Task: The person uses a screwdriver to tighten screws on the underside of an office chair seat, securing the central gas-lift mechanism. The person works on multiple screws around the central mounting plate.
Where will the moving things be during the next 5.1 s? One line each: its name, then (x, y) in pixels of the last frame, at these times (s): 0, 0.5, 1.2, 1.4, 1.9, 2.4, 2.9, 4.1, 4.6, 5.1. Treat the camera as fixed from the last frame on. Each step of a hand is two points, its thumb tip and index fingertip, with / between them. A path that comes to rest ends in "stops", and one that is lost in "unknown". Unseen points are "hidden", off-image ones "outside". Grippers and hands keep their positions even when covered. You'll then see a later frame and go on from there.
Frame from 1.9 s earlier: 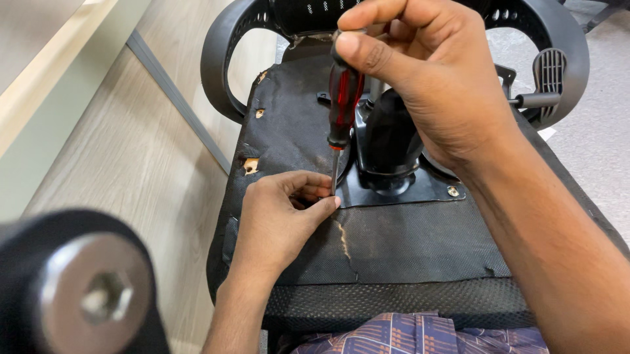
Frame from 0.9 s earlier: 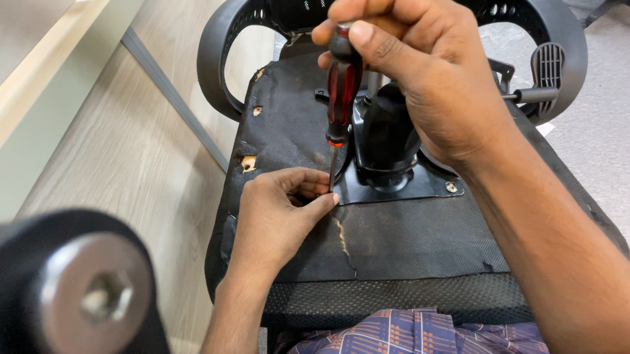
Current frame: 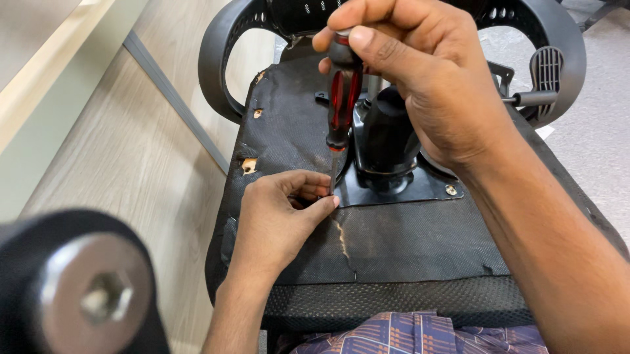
right hand: (350, 37)/(341, 35) (340, 47)/(331, 34) (345, 34)/(343, 40) (350, 38)/(350, 41) (346, 38)/(338, 41) (345, 46)/(336, 35) (335, 52)/(330, 32) (325, 52)/(328, 31) (345, 37)/(342, 46) (340, 39)/(336, 31)

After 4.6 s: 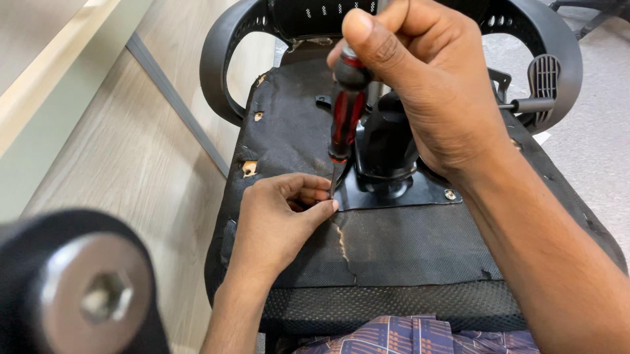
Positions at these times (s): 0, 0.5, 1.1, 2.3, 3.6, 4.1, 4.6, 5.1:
right hand: (352, 42)/(348, 50) (347, 44)/(343, 36) (344, 50)/(335, 43) (347, 44)/(345, 43) (339, 52)/(337, 36) (348, 47)/(332, 32) (345, 51)/(342, 27) (345, 50)/(340, 33)

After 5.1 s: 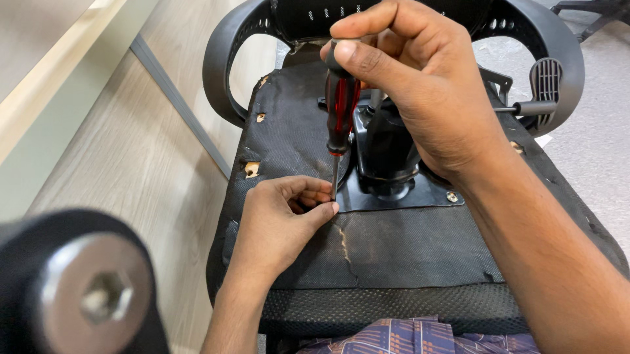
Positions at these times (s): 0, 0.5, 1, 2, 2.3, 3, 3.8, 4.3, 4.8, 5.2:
right hand: (345, 54)/(339, 38) (342, 61)/(337, 42) (344, 64)/(343, 39) (343, 54)/(341, 44) (349, 46)/(343, 38) (357, 52)/(346, 37) (340, 61)/(337, 31) (346, 52)/(348, 27) (354, 46)/(348, 39) (354, 50)/(345, 29)

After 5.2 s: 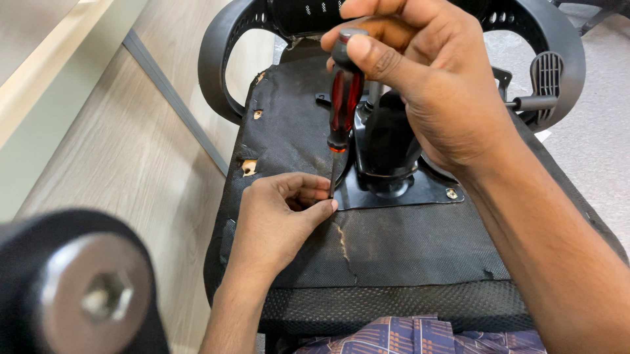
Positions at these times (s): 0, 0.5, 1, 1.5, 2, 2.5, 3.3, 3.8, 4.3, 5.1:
right hand: (352, 44)/(343, 22) (354, 45)/(341, 30) (336, 63)/(334, 31) (344, 43)/(351, 34) (348, 45)/(340, 24) (353, 45)/(347, 32) (354, 49)/(357, 41) (347, 47)/(347, 49) (348, 53)/(352, 42) (349, 51)/(350, 46)

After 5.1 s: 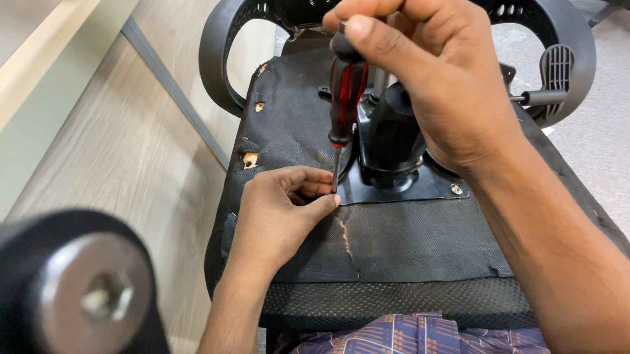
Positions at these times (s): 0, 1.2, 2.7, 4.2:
right hand: (354, 34)/(355, 29) (357, 21)/(362, 5) (356, 26)/(354, 20) (378, 35)/(362, 25)

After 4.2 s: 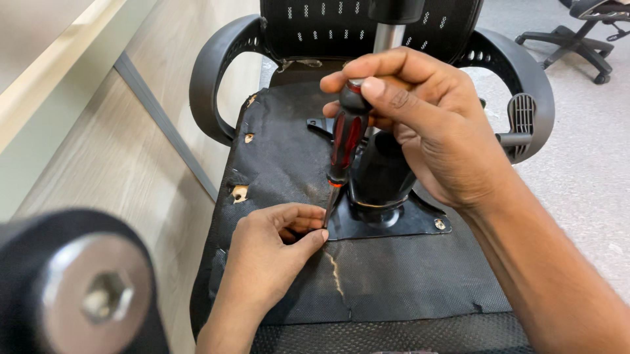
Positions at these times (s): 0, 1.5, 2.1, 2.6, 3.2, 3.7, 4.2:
red and black screwdriver: (344, 151) (344, 155) (347, 154) (348, 153) (346, 149) (340, 160) (339, 168)
left hand: (325, 232)/(321, 211) (329, 232)/(320, 210) (326, 234)/(321, 209) (327, 234)/(323, 211) (329, 231)/(322, 212) (332, 232)/(324, 218) (338, 239)/(326, 236)
right hand: (375, 95)/(359, 81) (344, 106)/(349, 82) (365, 93)/(359, 76) (352, 110)/(359, 77) (355, 102)/(354, 67) (338, 109)/(342, 81) (343, 107)/(336, 74)

